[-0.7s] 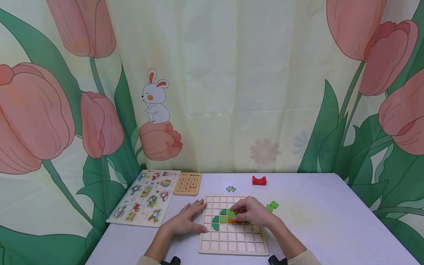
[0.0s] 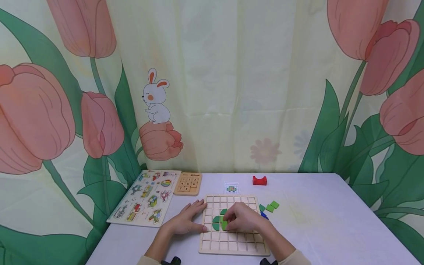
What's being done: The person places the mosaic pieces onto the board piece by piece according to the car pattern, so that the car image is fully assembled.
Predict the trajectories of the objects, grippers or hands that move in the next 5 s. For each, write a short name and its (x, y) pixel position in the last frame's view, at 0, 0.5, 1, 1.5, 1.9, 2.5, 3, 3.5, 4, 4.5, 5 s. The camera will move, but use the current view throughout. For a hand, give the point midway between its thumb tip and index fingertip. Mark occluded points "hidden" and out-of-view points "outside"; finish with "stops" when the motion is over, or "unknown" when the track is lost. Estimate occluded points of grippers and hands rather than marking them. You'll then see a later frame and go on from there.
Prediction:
right hand: (226, 227) (225, 230) (225, 231) (224, 230) (230, 213) (254, 196) (267, 200) (270, 208) (269, 210) (269, 211) (267, 207)

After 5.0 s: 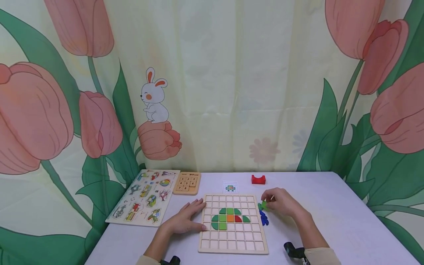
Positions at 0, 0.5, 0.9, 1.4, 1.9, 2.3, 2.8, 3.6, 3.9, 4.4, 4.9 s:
light green square tile: (264, 204) (253, 201) (244, 203) (235, 211) (233, 219) (231, 225) stops
right hand: (266, 205) (254, 201) (245, 202) (237, 210) (233, 218) (231, 225) (231, 228) (231, 228) (235, 215) (250, 196) (263, 193)

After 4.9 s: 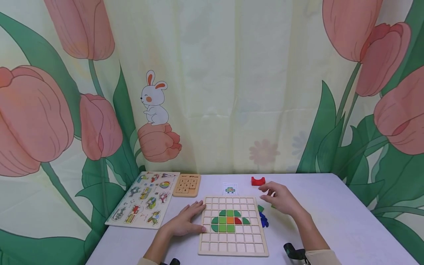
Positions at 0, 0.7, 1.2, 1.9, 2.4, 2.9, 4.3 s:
light green square tile: (275, 205) (275, 205) (273, 205) (272, 204) (265, 200) (257, 195) (241, 215)
right hand: (262, 195) (274, 203) (275, 207) (272, 207) (265, 201) (258, 196) (242, 215)

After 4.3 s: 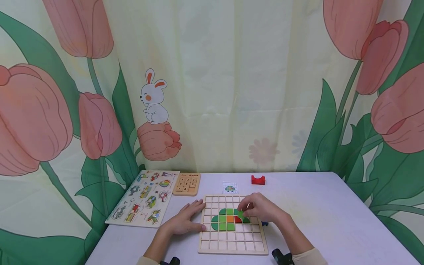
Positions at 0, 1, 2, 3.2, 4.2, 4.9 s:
light green square tile: (241, 213) (239, 226) stops
right hand: (242, 214) (239, 227) (239, 228) (258, 199) (261, 208) (264, 208)

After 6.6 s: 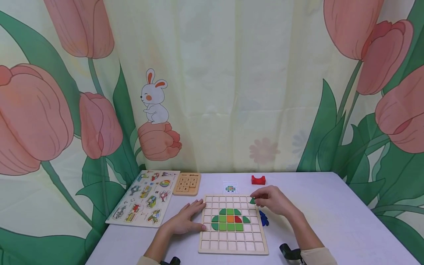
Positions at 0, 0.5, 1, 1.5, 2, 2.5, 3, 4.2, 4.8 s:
dark green quarter-circle tile: (252, 201) (247, 208) (246, 220) (247, 227) stops
right hand: (255, 200) (249, 207) (248, 220) (247, 225) (248, 228) (247, 227) (246, 221) (263, 212) (264, 213)

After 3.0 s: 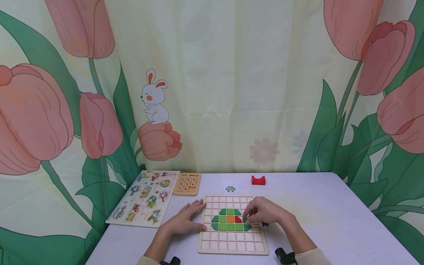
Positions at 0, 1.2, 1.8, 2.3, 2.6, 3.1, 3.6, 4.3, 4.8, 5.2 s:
small blue semicircle tile: hidden (261, 213) (262, 212) (263, 211) (263, 211) (262, 211) (256, 202) (242, 204) (231, 217) (225, 229)
right hand: (246, 221) (263, 212) (264, 214) (265, 213) (265, 213) (264, 213) (257, 205) (242, 204) (231, 218) (225, 231)

